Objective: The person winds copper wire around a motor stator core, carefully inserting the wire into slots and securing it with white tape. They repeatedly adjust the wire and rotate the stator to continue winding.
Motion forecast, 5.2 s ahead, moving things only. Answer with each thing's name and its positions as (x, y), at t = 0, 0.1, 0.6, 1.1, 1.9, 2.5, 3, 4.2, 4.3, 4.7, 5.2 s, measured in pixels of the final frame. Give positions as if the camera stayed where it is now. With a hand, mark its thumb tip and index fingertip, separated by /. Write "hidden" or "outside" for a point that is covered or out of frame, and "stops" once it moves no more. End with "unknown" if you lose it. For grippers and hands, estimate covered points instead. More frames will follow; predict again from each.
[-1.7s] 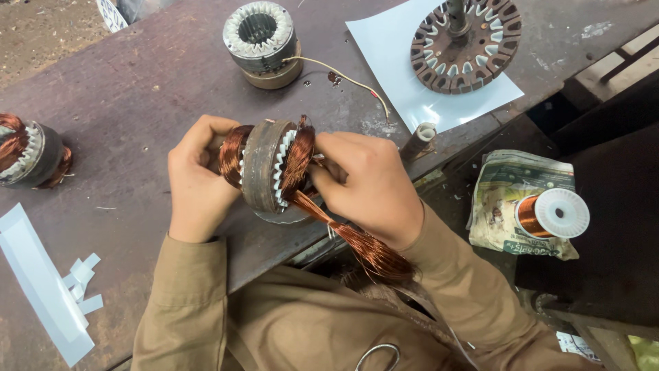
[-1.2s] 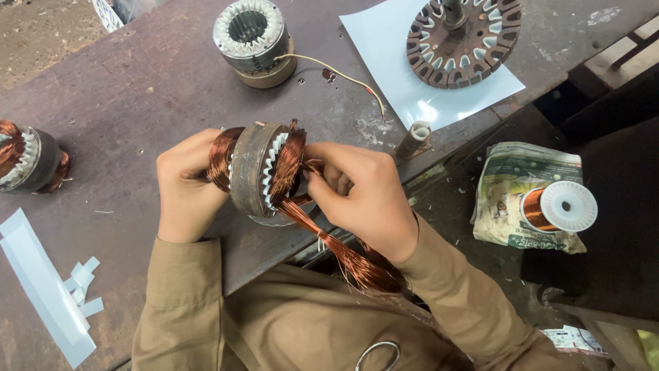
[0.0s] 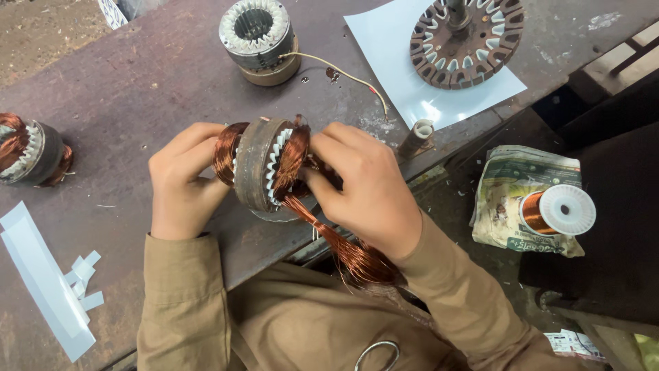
loose copper wire coil: (360, 258) (359, 257) (359, 268) (361, 272) (347, 276) (335, 285) (338, 284) (345, 277) (351, 270) (355, 266) (347, 273)
left hand: (239, 158)/(235, 140) (239, 162)/(239, 140) (242, 160)/(240, 139) (247, 156)/(236, 145) (240, 163)/(246, 139) (246, 156)/(243, 139) (253, 160)/(251, 137) (253, 153)/(243, 136) (249, 150)/(241, 135) (244, 157)/(245, 140) (244, 152)/(242, 134)
right hand: (312, 171)/(311, 151) (312, 171)/(311, 153) (317, 173)/(306, 155) (310, 171)/(308, 157) (316, 181)/(315, 160) (307, 180)/(302, 161) (310, 182)/(309, 172) (309, 176)/(310, 161) stops

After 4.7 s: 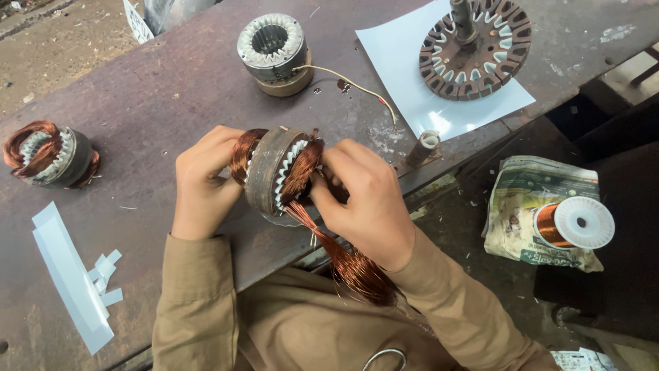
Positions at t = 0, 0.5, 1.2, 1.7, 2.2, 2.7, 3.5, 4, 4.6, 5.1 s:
loose copper wire coil: (358, 270) (351, 278) (350, 275) (355, 281) (364, 267) (364, 268) (369, 260) (356, 267) stops
right hand: (318, 178)/(323, 167) (319, 178)/(320, 165) (318, 180)/(328, 169) (319, 188)/(326, 166) (324, 189)/(329, 182) (324, 180)/(322, 171) (325, 172)/(320, 152) (320, 173)/(318, 158) (322, 173)/(320, 159) (321, 177)/(324, 173)

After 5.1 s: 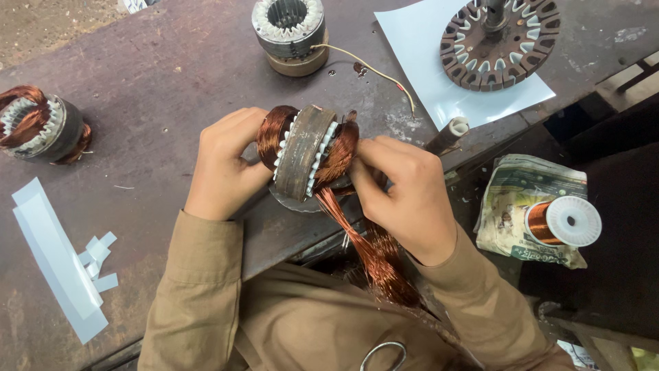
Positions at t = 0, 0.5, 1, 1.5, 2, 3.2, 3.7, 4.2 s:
stator core with copper windings: (306, 151) (300, 153) (300, 154) (296, 156) (302, 154) (306, 155) (300, 126) (300, 126)
loose copper wire coil: (381, 260) (383, 261) (384, 251) (385, 260) (387, 258) (389, 251) (372, 204) (372, 204)
left hand: (287, 149)/(282, 124) (289, 146)/(278, 123) (287, 141)/(284, 124) (297, 143)/(290, 126) (295, 155)/(293, 129) (297, 152)/(298, 127) (148, 196)/(132, 175) (193, 296)/(156, 288)
right hand: (356, 163)/(360, 159) (352, 159)/(350, 141) (352, 157)/(350, 142) (358, 157)/(364, 145) (365, 160)/(365, 153) (365, 160)/(368, 155) (457, 211)/(458, 203) (476, 226)/(477, 224)

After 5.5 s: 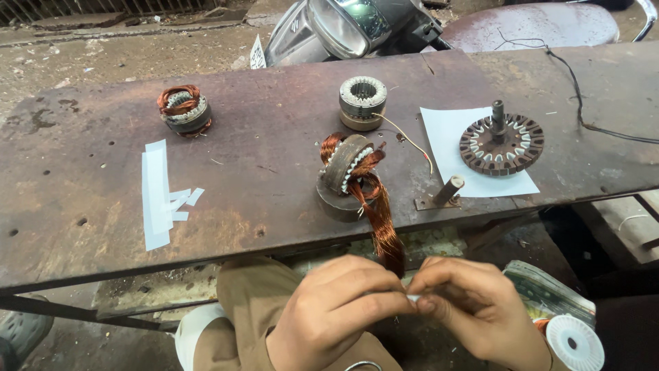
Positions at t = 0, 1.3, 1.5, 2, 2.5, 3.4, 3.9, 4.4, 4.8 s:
loose copper wire coil: (384, 229) (387, 238) (389, 239) (391, 239) (380, 238) (338, 242) (329, 244) (335, 252) (330, 240)
left hand: (389, 318)/(407, 299) (326, 161)/(337, 140) (325, 162)/(336, 140) (321, 159)/(331, 140) (326, 159)/(337, 140) (346, 145)/(347, 134) (338, 138)/(346, 133) (347, 152)/(354, 140) (345, 144)/(354, 140)
right hand: (420, 302)/(412, 293) (364, 179)/(369, 176) (364, 179)/(369, 176) (367, 173)/(373, 166) (366, 171)/(372, 162) (363, 167)/(332, 119) (354, 165)/(323, 119) (348, 190)/(348, 171) (334, 199)/(331, 184)

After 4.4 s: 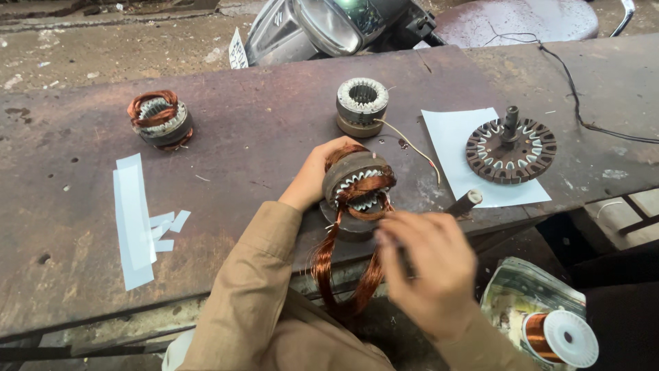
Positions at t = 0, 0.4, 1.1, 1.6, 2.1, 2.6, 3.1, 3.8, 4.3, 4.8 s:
stator core with copper windings: (356, 181) (360, 178) (358, 176) (368, 182) (375, 188) (375, 188) (380, 182) (384, 194) (378, 191) (377, 185)
loose copper wire coil: (346, 270) (345, 264) (363, 265) (388, 267) (387, 271) (385, 267) (388, 268) (379, 276) (371, 276) (372, 277)
left hand: (360, 165)/(367, 152) (358, 157)/(367, 152) (358, 163)/(364, 148) (388, 252)/(378, 225) (381, 240)/(366, 215) (370, 234)/(362, 212) (378, 233)/(370, 209) (369, 220)/(387, 184) (369, 213)/(363, 161) (373, 219)/(345, 132)
right hand: (382, 223)/(384, 204) (360, 229)/(356, 213) (387, 223)/(384, 206) (395, 223)/(387, 204) (401, 226)/(394, 208) (399, 224)/(399, 207) (406, 221)/(404, 198) (397, 224)/(403, 223) (393, 206)/(419, 157) (386, 219)/(391, 148)

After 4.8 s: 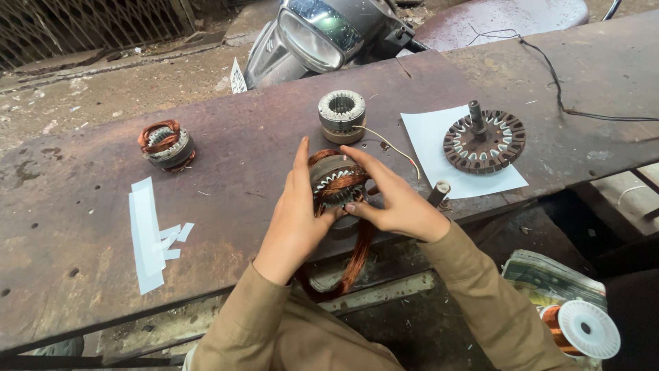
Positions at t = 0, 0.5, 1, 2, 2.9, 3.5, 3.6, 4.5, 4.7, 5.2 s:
loose copper wire coil: (338, 263) (331, 260) (331, 259) (329, 259) (328, 264) (346, 260) (352, 257) (392, 208) (394, 203) (393, 199)
left hand: (339, 212)/(301, 135) (340, 213)/(306, 126) (335, 213)/(306, 140) (329, 209)/(302, 152) (326, 207)/(314, 164) (331, 208)/(322, 173) (332, 211)/(322, 171) (303, 182)/(313, 164) (301, 184)/(314, 163) (310, 174)/(310, 163)
right hand: (349, 210)/(345, 146) (351, 209)/(345, 148) (356, 209)/(359, 150) (356, 210)/(358, 154) (352, 213)/(354, 157) (352, 207)/(351, 148) (358, 193)/(344, 138) (345, 236)/(354, 206) (354, 221)/(355, 208) (352, 215)/(357, 216)

